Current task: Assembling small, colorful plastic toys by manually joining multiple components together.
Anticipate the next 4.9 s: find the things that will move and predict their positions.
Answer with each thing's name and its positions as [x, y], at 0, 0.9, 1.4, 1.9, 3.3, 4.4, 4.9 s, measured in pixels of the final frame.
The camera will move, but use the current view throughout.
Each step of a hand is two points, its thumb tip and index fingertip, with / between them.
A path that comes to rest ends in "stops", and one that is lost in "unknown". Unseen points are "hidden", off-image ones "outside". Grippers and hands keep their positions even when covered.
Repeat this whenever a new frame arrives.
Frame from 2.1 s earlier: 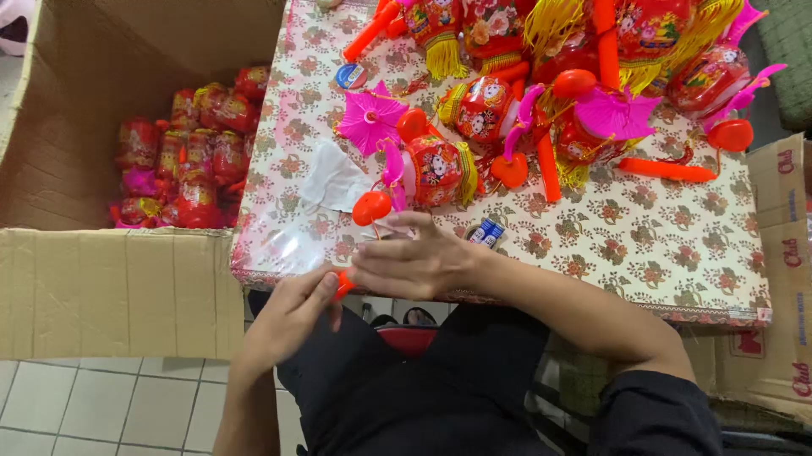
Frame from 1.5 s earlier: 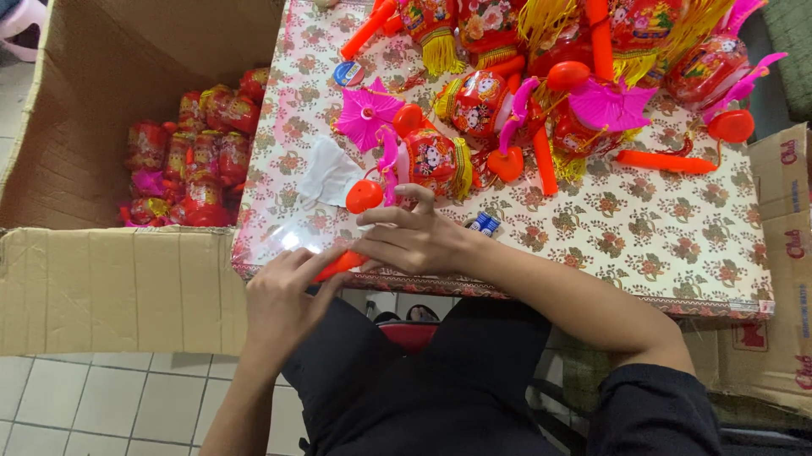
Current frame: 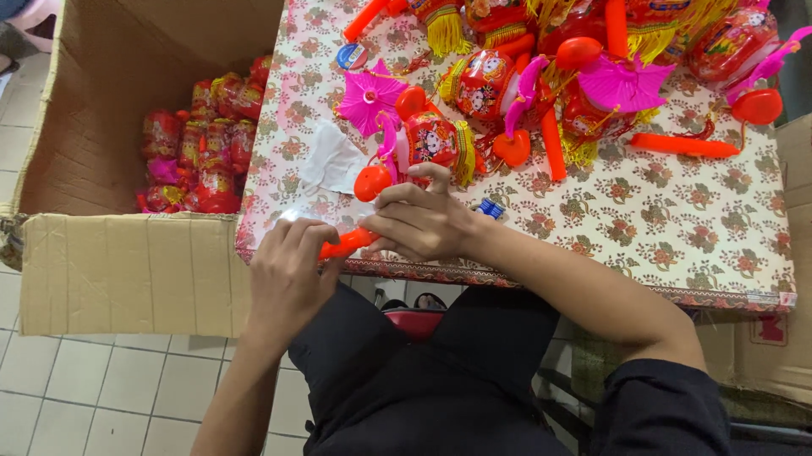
red lantern with pink roof and yellow tassel: [431, 146] [431, 146] [431, 146] [431, 146] [427, 134] [358, 119] [379, 127]
orange lantern handle stick: [345, 243] [335, 244] [341, 241] [340, 240] [326, 197] [300, 110] [307, 126]
white wiping tissue: [332, 161] [332, 161] [332, 161] [332, 161] [360, 189] [421, 154] [442, 79]
left hand: [342, 249]/[335, 239] [362, 264]/[328, 222] [345, 253]/[328, 233] [341, 251]/[333, 233] [375, 225]/[355, 201] [323, 132]/[334, 102] [368, 147]/[340, 108]
right hand: [363, 251]/[362, 224] [364, 242]/[357, 225] [369, 248]/[368, 220] [368, 248]/[369, 221] [414, 183]/[411, 106] [414, 156]/[403, 164] [451, 98]/[477, 88]

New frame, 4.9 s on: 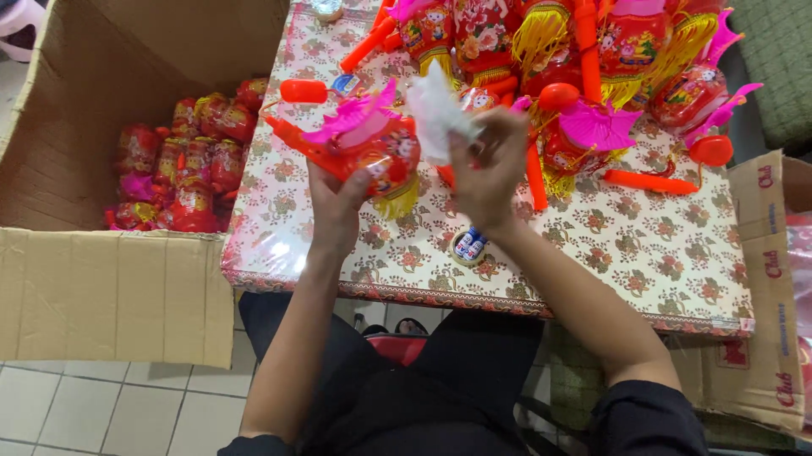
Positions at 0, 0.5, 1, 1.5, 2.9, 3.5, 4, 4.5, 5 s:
red lantern with pink roof and yellow tassel: [378, 152] [380, 165] [361, 153] [380, 160] [367, 166] [386, 179] [359, 165] [380, 161] [395, 170]
orange lantern handle stick: [308, 148] [315, 157] [296, 153] [305, 145] [300, 156] [322, 180] [301, 160] [320, 166] [332, 166]
white wiping tissue: [438, 111] [428, 105] [405, 151] [419, 140] [405, 154] [421, 179] [400, 166] [413, 156] [433, 146]
left hand: [369, 170]/[340, 133] [387, 194]/[349, 150] [348, 169]/[328, 138] [379, 189]/[350, 143] [351, 176]/[350, 136] [406, 202]/[371, 157] [324, 174]/[348, 153] [386, 192]/[362, 145] [400, 192]/[362, 144]
right hand: [451, 129]/[475, 122] [424, 177]/[405, 138] [400, 205]/[383, 189] [420, 171]/[416, 126] [416, 211]/[402, 159] [423, 198]/[412, 147] [414, 229]/[400, 176] [409, 187]/[413, 151] [430, 169]/[407, 146]

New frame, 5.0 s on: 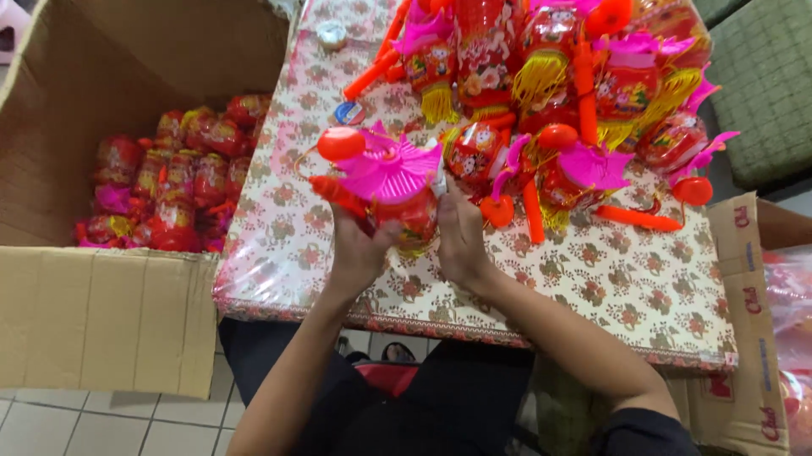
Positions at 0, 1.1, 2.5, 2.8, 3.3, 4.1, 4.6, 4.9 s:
red lantern with pink roof and yellow tassel: [402, 203] [376, 192] [393, 197] [413, 207] [288, 165] [560, 77] [699, 20] hidden
orange lantern handle stick: [340, 196] [312, 188] [325, 203] [341, 201] [215, 209] [497, 91] hidden hidden
white wiping tissue: [440, 180] [408, 182] [425, 172] [441, 186] [381, 218] [369, 224] stops
left hand: [408, 226]/[369, 175] [355, 186]/[366, 175] [403, 215]/[352, 196] [407, 220]/[369, 197] [264, 180]/[255, 181] [505, 53]/[481, 30] outside [543, 78]/[535, 59]
right hand: [438, 204]/[415, 179] [418, 224]/[422, 177] [429, 197]/[414, 208] [455, 183]/[408, 181] [390, 246]/[401, 250] [555, 100]/[638, 63] [776, 26]/outside [699, 78]/[749, 62]

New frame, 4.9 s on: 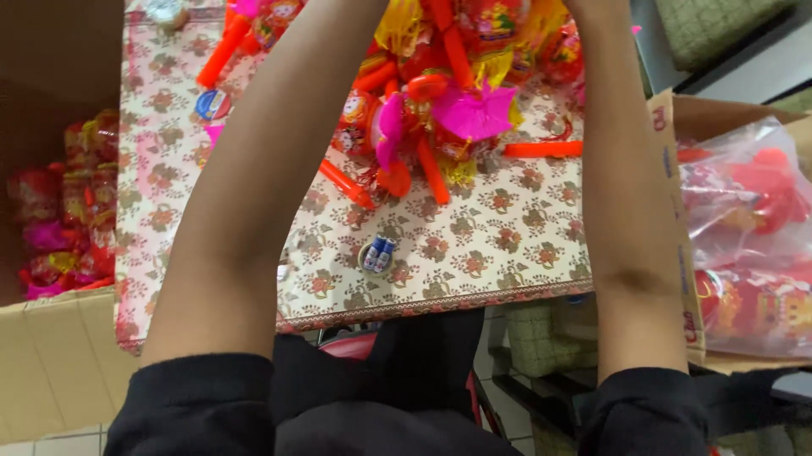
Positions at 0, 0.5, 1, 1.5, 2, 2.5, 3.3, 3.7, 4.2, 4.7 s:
red lantern with pink roof and yellow tassel: [362, 127] [362, 127] [360, 129] [310, 78] outside [444, 85] [387, 173] [367, 170] [374, 151] [374, 151]
orange lantern handle stick: [345, 184] [345, 184] [345, 184] [345, 184] [305, 147] [309, 154] [279, 256] [308, 240] [306, 226] [327, 214]
left hand: [376, 37]/[371, 11] outside [331, 49]/[324, 47] [228, 139]/[208, 92] [278, 182]/[280, 160] [266, 191]/[266, 153] [223, 298]/[201, 275] [241, 281]/[230, 271] [234, 261]/[228, 253] [276, 223]/[283, 232]
right hand: [541, 2]/outside outside [310, 159]/[344, 112] [230, 123]/[262, 36] [118, 31]/outside [329, 171]/[400, 51] [340, 194]/[382, 138] [332, 218]/[335, 170] [273, 251]/[280, 234] [291, 234]/[297, 206]

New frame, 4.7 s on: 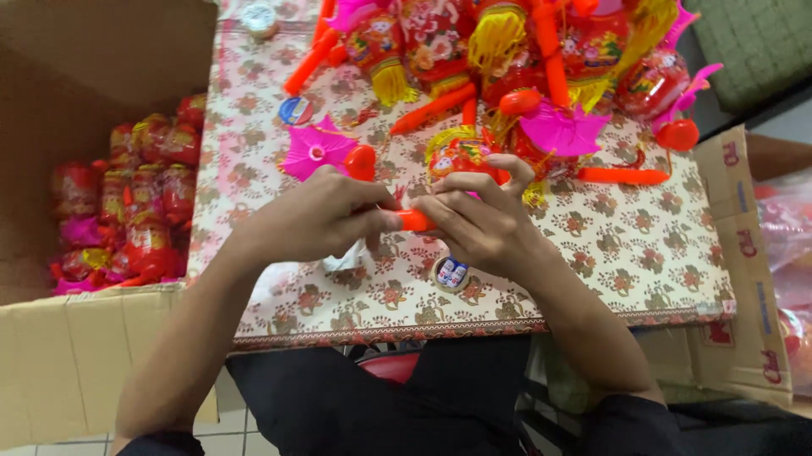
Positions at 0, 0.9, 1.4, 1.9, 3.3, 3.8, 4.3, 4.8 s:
orange lantern handle stick: [406, 220] [383, 215] [397, 209] [399, 211] [388, 201] [404, 230] [414, 244] [418, 233]
blue and white battery: [458, 275] [458, 275] [458, 275] [458, 275] [458, 275] [458, 275] [457, 267] [464, 224]
left hand: [398, 220]/[397, 230] [360, 173]/[355, 142] [376, 184]/[373, 191] [395, 208]/[384, 192] [373, 212]/[379, 172] [400, 234]/[401, 206] [416, 255]/[421, 222] [412, 245]/[417, 213]
right hand: [415, 232]/[417, 204] [411, 219]/[427, 194] [428, 202]/[434, 177] [412, 210]/[428, 178] [401, 215]/[405, 203] [450, 236]/[459, 233] [457, 265]/[464, 248] [468, 212]/[472, 207]

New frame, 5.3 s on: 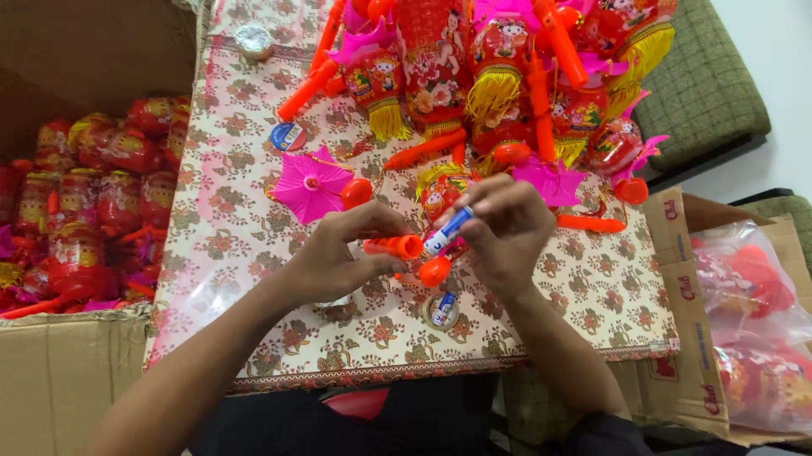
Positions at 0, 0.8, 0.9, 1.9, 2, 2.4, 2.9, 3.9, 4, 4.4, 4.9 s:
orange lantern handle stick: [393, 246] [390, 240] [390, 240] [410, 257] [412, 258] [404, 265] [402, 259] [356, 216] [358, 226] [384, 237] [363, 229]
blue and white battery: [448, 231] [439, 231] [429, 234] hidden hidden hidden hidden hidden hidden hidden hidden
blue and white battery: [444, 309] [444, 309] [444, 309] [449, 303] [464, 298] [459, 261] [448, 266] [375, 208] [383, 223] [411, 246] [396, 224]
left hand: [408, 268]/[408, 231] [409, 255]/[408, 225] [411, 253]/[410, 225] [424, 272]/[423, 238] [426, 275]/[425, 241] [428, 285]/[428, 253] [424, 278]/[423, 244] [364, 228]/[368, 199] [377, 247]/[377, 209] [397, 259]/[397, 228] [379, 235]/[387, 216]
right hand: [460, 223]/[476, 211] [426, 236]/[444, 230] [419, 241]/[429, 235] [444, 300]/[444, 290] [468, 302]/[463, 286] [469, 272]/[488, 264] [450, 272]/[461, 275] [385, 271]/[391, 252] [383, 288]/[387, 265] [392, 267]/[398, 257] [431, 236]/[419, 221]

